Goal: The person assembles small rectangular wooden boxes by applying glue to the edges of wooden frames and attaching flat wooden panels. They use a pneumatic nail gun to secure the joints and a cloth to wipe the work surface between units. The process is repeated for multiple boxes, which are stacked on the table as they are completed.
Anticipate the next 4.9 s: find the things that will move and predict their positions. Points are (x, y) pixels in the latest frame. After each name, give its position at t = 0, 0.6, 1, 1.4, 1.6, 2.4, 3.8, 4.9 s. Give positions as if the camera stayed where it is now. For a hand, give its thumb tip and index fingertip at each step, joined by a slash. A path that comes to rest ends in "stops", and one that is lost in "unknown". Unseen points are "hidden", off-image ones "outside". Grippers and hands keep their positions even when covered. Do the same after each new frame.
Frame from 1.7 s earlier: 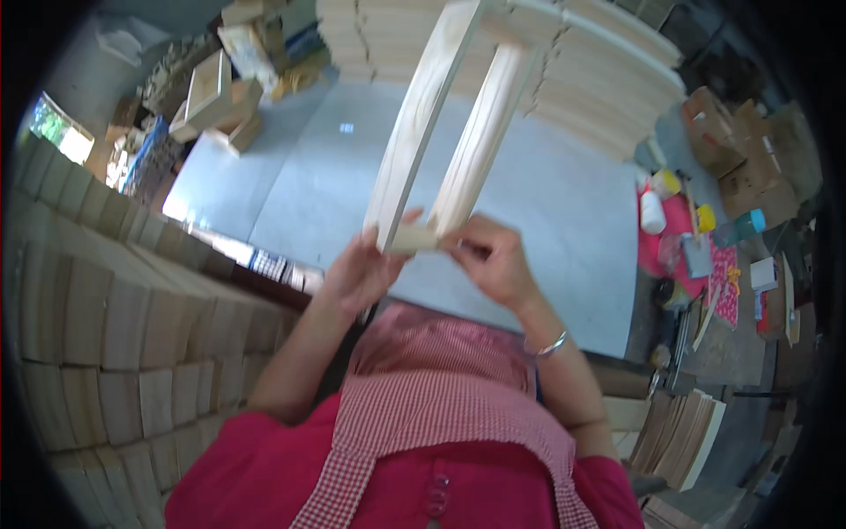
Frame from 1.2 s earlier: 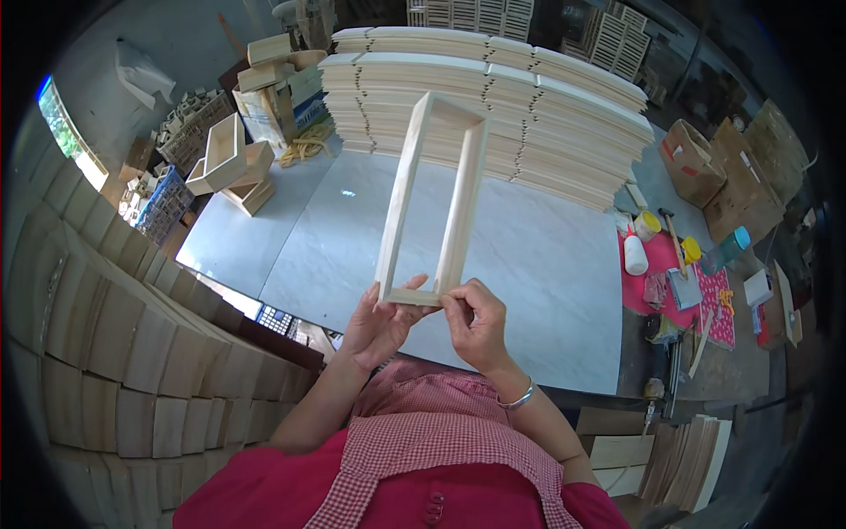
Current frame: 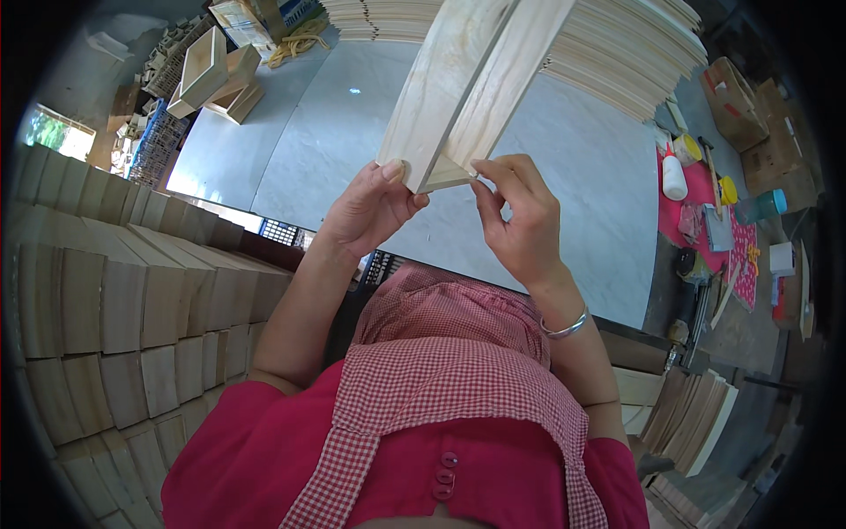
rectangular wooden frame: (473, 82) (450, 83) (431, 84) (513, 175) (513, 176) (511, 173) (565, 168) (554, 183)
yellow pneumatic nail gun: (691, 280) (691, 280) (691, 280) (691, 280) (691, 280) (691, 280) (605, 296) (570, 293)
left hand: (389, 159)/(422, 135) (393, 142)/(450, 141) (390, 159)/(406, 144) (451, 222)/(425, 150) (456, 224)/(429, 153) (455, 224)/(433, 156) (503, 214)/(478, 160) (498, 236)/(462, 162)
right hand: (477, 185)/(478, 170) (492, 160)/(497, 164) (485, 208)/(491, 207) (498, 242)/(509, 228) (469, 232)/(489, 209) (451, 218)/(472, 208) (560, 326)/(576, 303) (520, 319)/(534, 295)

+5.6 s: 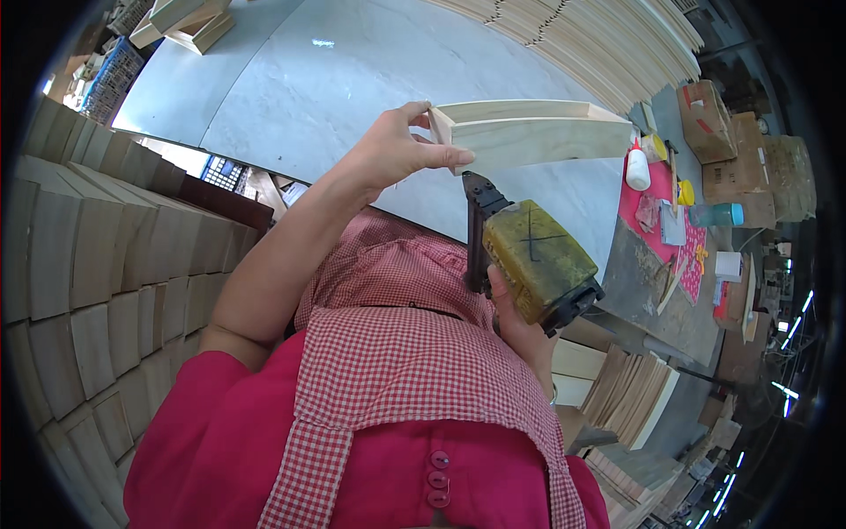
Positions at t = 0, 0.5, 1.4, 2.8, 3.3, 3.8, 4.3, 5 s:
rectangular wooden frame: (531, 134) (528, 132) (504, 151) (483, 141) stops
yellow pneumatic nail gun: (531, 258) (527, 255) (652, 277) stops
white glue bottle with red nozzle: (637, 167) (637, 167) (637, 167) (673, 168) (501, 147) (491, 137) (498, 108) (553, 142)
left hand: (468, 161)/(432, 114) (466, 158)/(428, 113) (419, 99)/(416, 150) (467, 171)/(490, 157) (462, 234)/(476, 204) (461, 237)/(469, 200) stops
right hand: (489, 277)/(505, 259) (480, 278)/(507, 252) (625, 291)/(649, 283) (676, 177)/(679, 188) (507, 151)/(533, 130) (489, 141)/(522, 117) (495, 105)/(530, 93) (552, 139)/(584, 134)

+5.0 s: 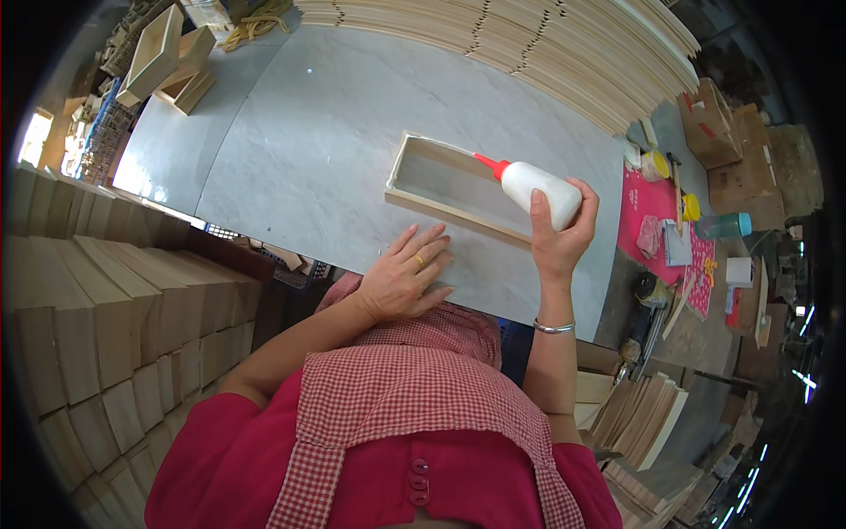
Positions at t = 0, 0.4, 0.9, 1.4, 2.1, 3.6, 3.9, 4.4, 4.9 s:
white glue bottle with red nozzle: (538, 192) (585, 225) (611, 250) (601, 298) (472, 234) (645, 236) (640, 187) (639, 196) (639, 196)
left hand: (444, 291)/(450, 258) (444, 289)/(446, 257) (440, 286)/(444, 255) (437, 284)/(442, 254) (447, 292)/(446, 258) (434, 287)/(439, 256) (425, 279)/(433, 252) (423, 273)/(432, 245) (420, 270)/(430, 241)
right hand: (535, 192)/(571, 179) (584, 224)/(615, 219) (611, 250)/(638, 248) (602, 301)/(630, 295) (465, 239)/(508, 216) (635, 243)/(655, 256) (630, 189)/(642, 201) (572, 403)/(561, 422) (550, 400)/(551, 418)

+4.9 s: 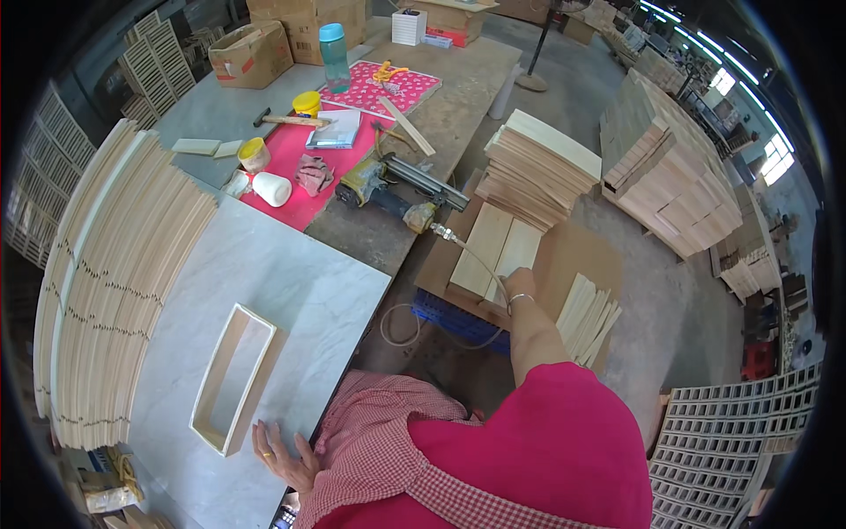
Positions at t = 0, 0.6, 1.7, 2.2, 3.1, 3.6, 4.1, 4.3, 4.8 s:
flat wooden panel: (516, 258) (514, 265) (495, 243) (549, 203) (221, 405) (223, 388) (228, 386) stops
left hand: (295, 437)/(272, 426) (298, 436)/(278, 424) (297, 435)/(274, 422) (302, 438)/(286, 426) (215, 447)/(221, 434) (237, 451)/(225, 449) stops
right hand: (499, 280)/(522, 277) (489, 264)/(513, 262) (473, 246)/(488, 257) (563, 232)/(567, 232) (289, 365)/(224, 340) (272, 337)/(211, 320) (275, 340)/(224, 321) stops

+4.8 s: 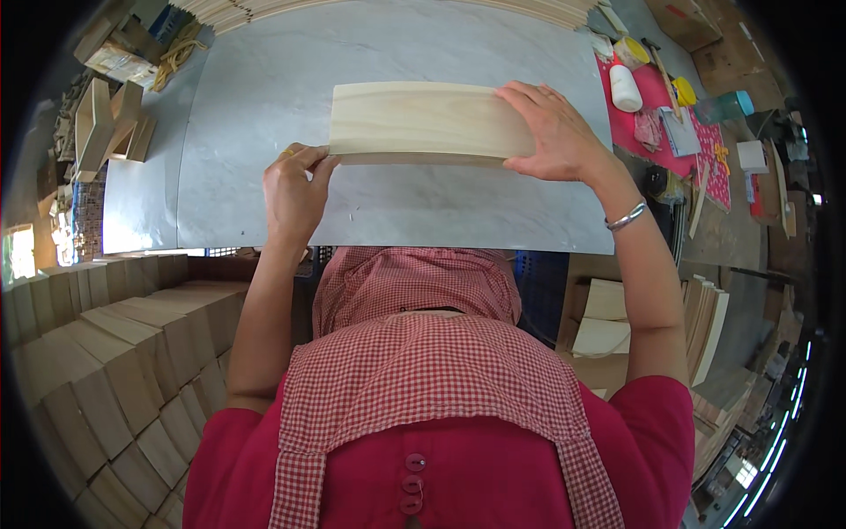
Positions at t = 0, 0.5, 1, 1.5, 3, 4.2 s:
flat wooden panel: (430, 122) (442, 120) (445, 122) (458, 132) (447, 124) (458, 128)
left hand: (332, 158)/(328, 148) (330, 155)/(326, 146) (326, 158)/(321, 150) (333, 175)/(325, 171) (513, 173)/(506, 140) (504, 168)/(503, 137)
right hand: (513, 157)/(500, 91) (553, 165)/(559, 162) (543, 167)/(550, 172) (554, 174)/(561, 179) (533, 116)/(540, 117) (560, 162)/(560, 152)

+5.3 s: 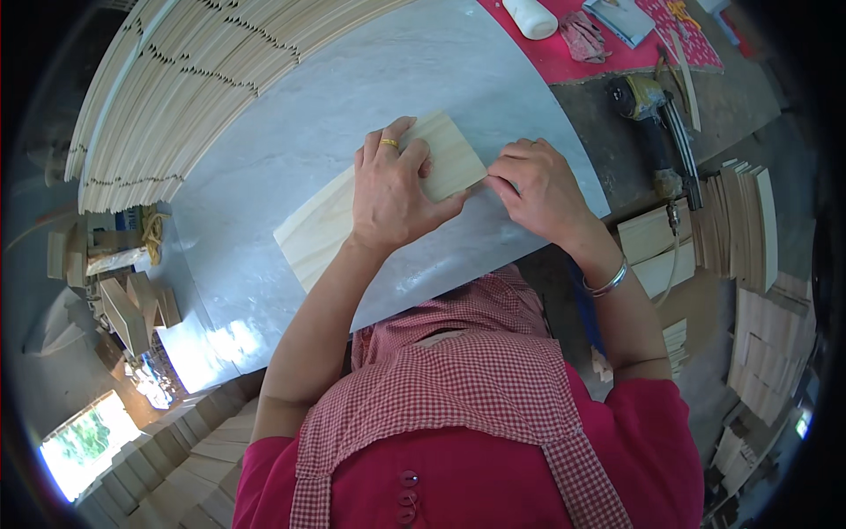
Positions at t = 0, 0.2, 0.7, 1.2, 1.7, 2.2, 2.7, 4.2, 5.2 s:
yellow pneumatic nail gun: (650, 122) (650, 122) (643, 108) (657, 105) (575, 159) (561, 152) (542, 125) (500, 77) (527, 105)
flat wooden panel: (377, 201) (375, 202) (371, 204) (378, 199) (384, 194) (386, 197) (386, 198) (389, 200) (345, 223)
left hand: (449, 192)/(418, 171) (450, 192)/(419, 171) (455, 189)/(421, 168) (461, 181)/(432, 149) (467, 180)/(439, 139) (467, 185)/(441, 144) (467, 186)/(441, 145) (469, 189)/(444, 149) (318, 269)/(300, 240)
right hand: (489, 181)/(501, 182) (492, 179)/(503, 182) (640, 138)/(666, 107) (650, 133)/(666, 132) (565, 202)/(589, 191) (555, 200)/(580, 193) (532, 168)/(564, 170) (496, 123)/(538, 125) (528, 160)/(554, 135)

